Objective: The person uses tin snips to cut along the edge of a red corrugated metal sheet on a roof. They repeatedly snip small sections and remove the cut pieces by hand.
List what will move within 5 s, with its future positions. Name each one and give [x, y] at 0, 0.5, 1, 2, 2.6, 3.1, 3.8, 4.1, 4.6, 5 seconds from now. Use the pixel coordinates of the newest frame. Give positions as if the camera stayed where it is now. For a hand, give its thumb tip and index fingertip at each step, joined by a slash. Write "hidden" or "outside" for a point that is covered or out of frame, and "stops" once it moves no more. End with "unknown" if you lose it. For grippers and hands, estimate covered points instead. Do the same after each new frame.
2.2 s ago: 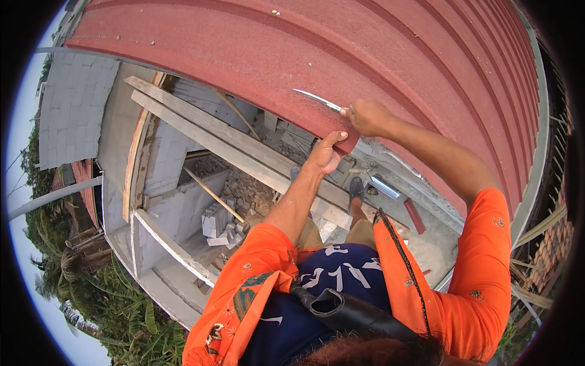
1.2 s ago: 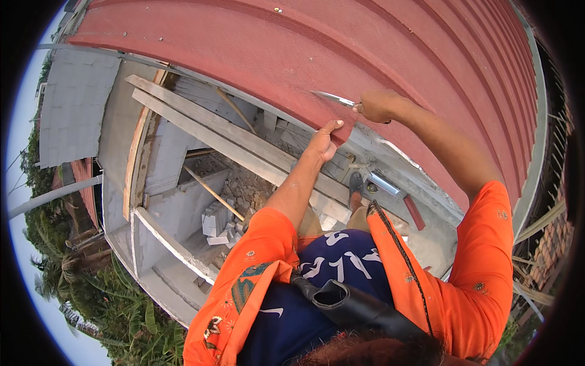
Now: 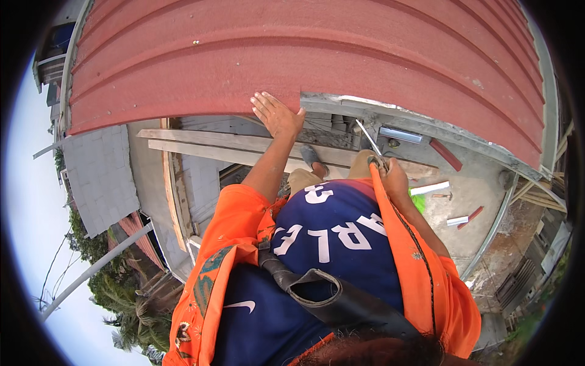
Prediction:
metal tin snips with black handles: [378, 153] [373, 149] [320, 137] [354, 95] [298, 70] [259, 79] [253, 85] [257, 85] [252, 85] [263, 81]
left hand: [303, 110]/[264, 91] [304, 111]/[267, 93] [305, 117]/[316, 121] [278, 94]/[284, 95] [281, 101]/[289, 90] [282, 103]/[290, 89] [286, 104]/[292, 88] [288, 103]/[292, 88] [286, 100]/[292, 92] [250, 97]/[257, 93]
right hand: [381, 167]/[386, 165] [378, 162]/[384, 165] [344, 158]/[337, 152] [361, 122]/[376, 115] [308, 72]/[334, 76] [261, 68]/[288, 82] [258, 88]/[281, 86] [265, 96]/[282, 88] [262, 74]/[267, 76] [273, 82]/[284, 82]

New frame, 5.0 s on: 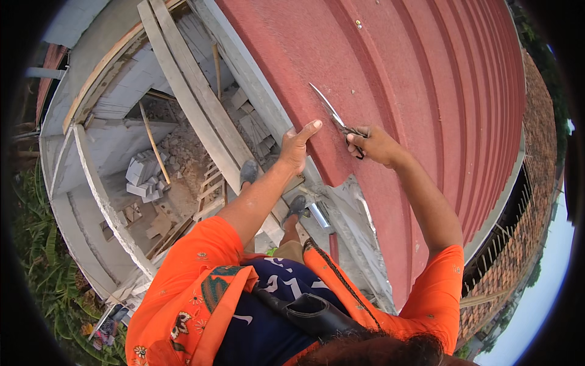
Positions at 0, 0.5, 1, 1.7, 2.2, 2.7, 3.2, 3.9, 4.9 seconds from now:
metal tin snips with black handles: [338, 122] [349, 126] [344, 124] [344, 125] [344, 121] [341, 119] [340, 114] [336, 109] [346, 119]
right hand: [346, 136]/[350, 145] [358, 139]/[359, 151] [350, 139]/[357, 152] [348, 138]/[356, 147] [348, 132]/[357, 150] [347, 131]/[355, 147] [345, 122]/[353, 137] [343, 118]/[351, 130] [355, 128]/[363, 145]

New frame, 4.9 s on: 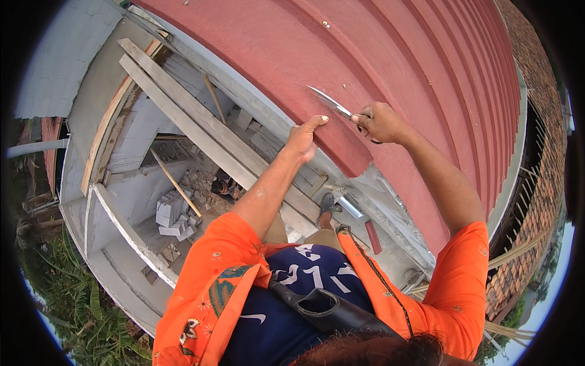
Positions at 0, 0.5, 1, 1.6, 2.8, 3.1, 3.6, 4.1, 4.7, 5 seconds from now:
metal tin snips with black handles: [343, 111] [335, 113] [324, 106] [324, 105] [324, 93] [345, 106] [381, 189] [345, 245] [341, 222] [344, 217]
left hand: [325, 118]/[325, 115] [321, 119]/[322, 114] [320, 121]/[322, 117] [323, 121]/[323, 118] [323, 120]/[322, 116] [319, 119]/[314, 118] [300, 115]/[297, 112] [282, 93]/[273, 91] [270, 83]/[265, 86] [259, 76]/[258, 77]
right hand: [353, 116]/[365, 129] [347, 120]/[352, 126] [333, 112]/[342, 121] [332, 115]/[343, 122] [335, 101]/[347, 107] [368, 106]/[377, 112] [375, 206]/[376, 213] [335, 258]/[341, 261] [337, 239]/[335, 242] [334, 239]/[337, 241]

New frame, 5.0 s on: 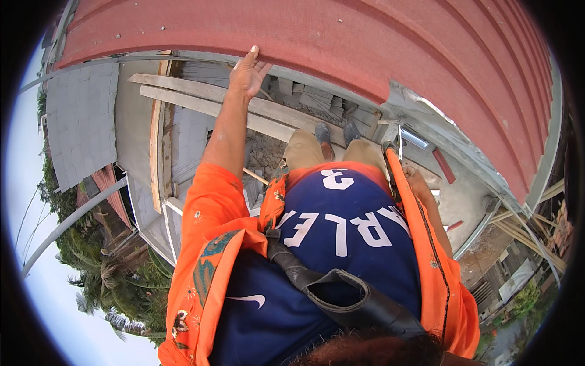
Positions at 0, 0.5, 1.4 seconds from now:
metal tin snips with black handles: [400, 149] [369, 129] [282, 87]
left hand: [256, 47]/[259, 48] [260, 49]/[265, 51] [268, 51]/[268, 61]
right hand: [396, 174]/[399, 175] [352, 156]/[357, 153] [260, 104]/[273, 108]

